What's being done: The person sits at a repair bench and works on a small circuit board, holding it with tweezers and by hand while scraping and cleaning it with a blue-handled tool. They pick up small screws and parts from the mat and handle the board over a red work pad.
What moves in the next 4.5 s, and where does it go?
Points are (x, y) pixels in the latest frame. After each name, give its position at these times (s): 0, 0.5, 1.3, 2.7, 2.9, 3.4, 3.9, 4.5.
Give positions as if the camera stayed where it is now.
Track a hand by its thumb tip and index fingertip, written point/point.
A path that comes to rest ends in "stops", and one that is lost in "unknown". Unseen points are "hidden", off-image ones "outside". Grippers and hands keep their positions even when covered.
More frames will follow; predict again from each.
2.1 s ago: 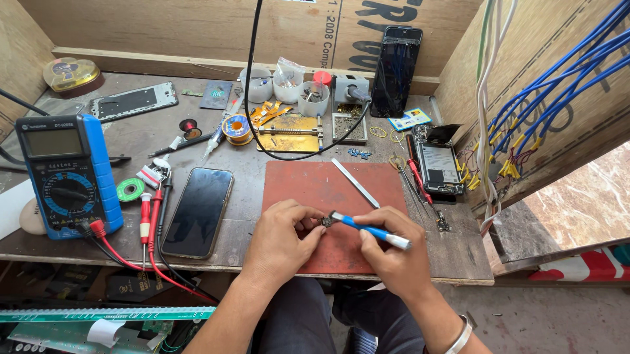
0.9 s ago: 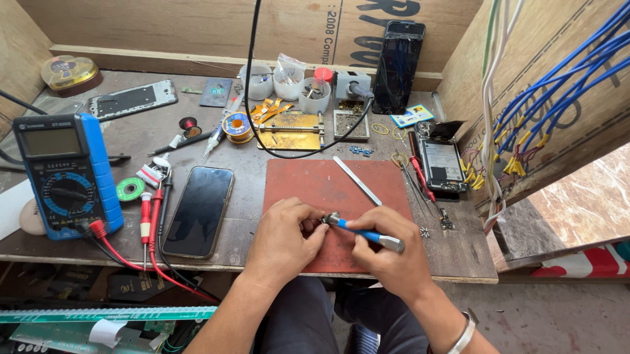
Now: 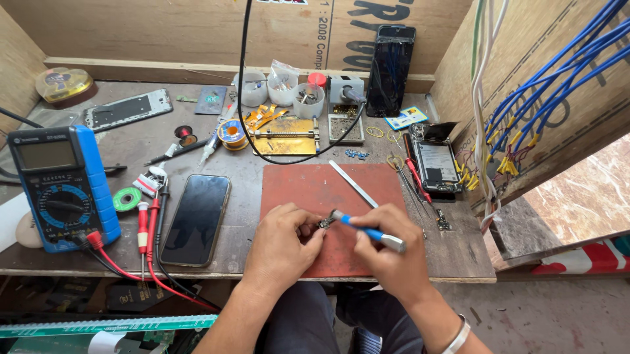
blue-handled cleaning brush: (369, 230) (369, 232) (361, 245) (364, 231) (366, 230) (373, 229) (360, 241) (367, 245)
left hand: (321, 231)/(316, 226) (320, 231)/(315, 226) (323, 233)/(314, 226) (330, 243)/(310, 235) (331, 243)/(311, 235) (313, 230)/(317, 215) (316, 234)/(310, 232) (318, 233)/(310, 231)
right hand: (359, 236)/(354, 224) (363, 239)/(357, 229) (357, 244)/(353, 235) (359, 238)/(354, 229) (359, 237)/(355, 231) (363, 230)/(360, 223) (355, 245)/(351, 235) (357, 245)/(354, 238)

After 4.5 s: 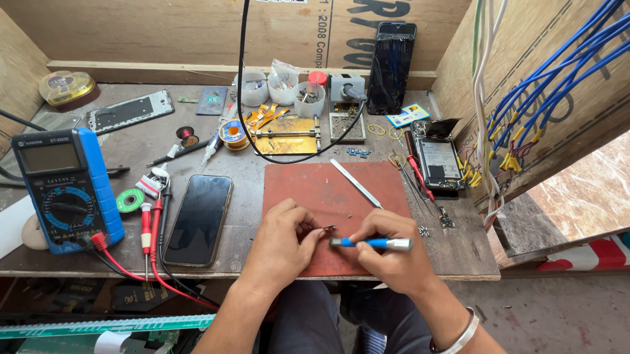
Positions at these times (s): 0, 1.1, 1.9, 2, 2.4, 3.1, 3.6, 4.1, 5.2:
small black circuit board: (328, 228) (326, 222) (328, 223) (327, 221) (328, 223) (330, 222) (328, 224) (299, 197) (304, 201)
blue-handled cleaning brush: (370, 243) (364, 232) (369, 233) (363, 233) (376, 226) (379, 226) (387, 222) (349, 245) (368, 228)
left hand: (321, 232)/(313, 230) (322, 229)/(316, 222) (323, 230)/(314, 226) (324, 231)/(315, 224) (323, 232)/(315, 226) (323, 231)/(315, 225) (322, 230)/(314, 228) (297, 206)/(295, 208) (301, 211)/(298, 213)
right hand: (359, 244)/(357, 236) (355, 237)/(351, 228) (357, 234)/(352, 224) (355, 236)/(350, 226) (366, 232)/(362, 225) (364, 228)/(361, 222) (375, 219)/(373, 213) (348, 245)/(334, 233) (358, 237)/(352, 229)

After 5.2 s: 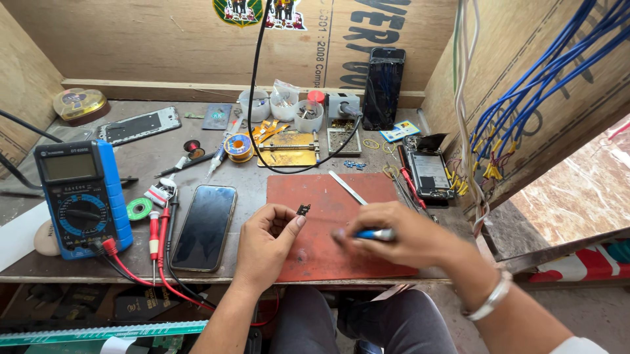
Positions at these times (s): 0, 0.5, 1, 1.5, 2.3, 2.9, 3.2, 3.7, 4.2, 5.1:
blue-handled cleaning brush: (365, 235) (381, 235) (357, 244) (381, 234) (366, 204) (379, 210) (393, 227) (392, 247) (350, 233) (337, 259)
right hand: (355, 244)/(349, 237) (360, 252)/(350, 246) (354, 256)/(342, 245) (364, 248)/(359, 244) (363, 213)/(354, 205) (367, 209)/(363, 219) (379, 221)/(377, 240) (374, 254)/(375, 266) (333, 241)/(330, 236) (316, 272)/(309, 259)

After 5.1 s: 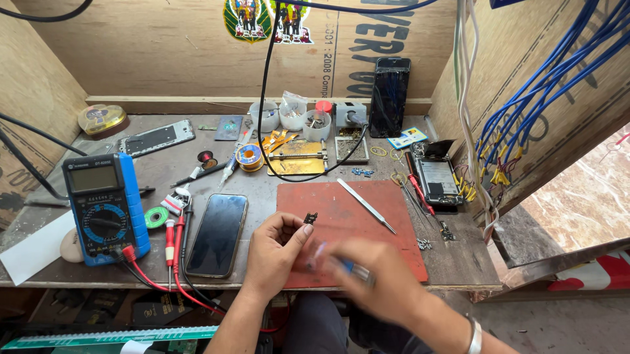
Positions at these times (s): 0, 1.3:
small black circuit board: (310, 218) (285, 211)
blue-handled cleaning brush: (346, 265) (345, 214)
left hand: (309, 227)/(305, 230) (286, 223)/(284, 222)
right hand: (326, 278)/(319, 266) (326, 231)/(324, 221)

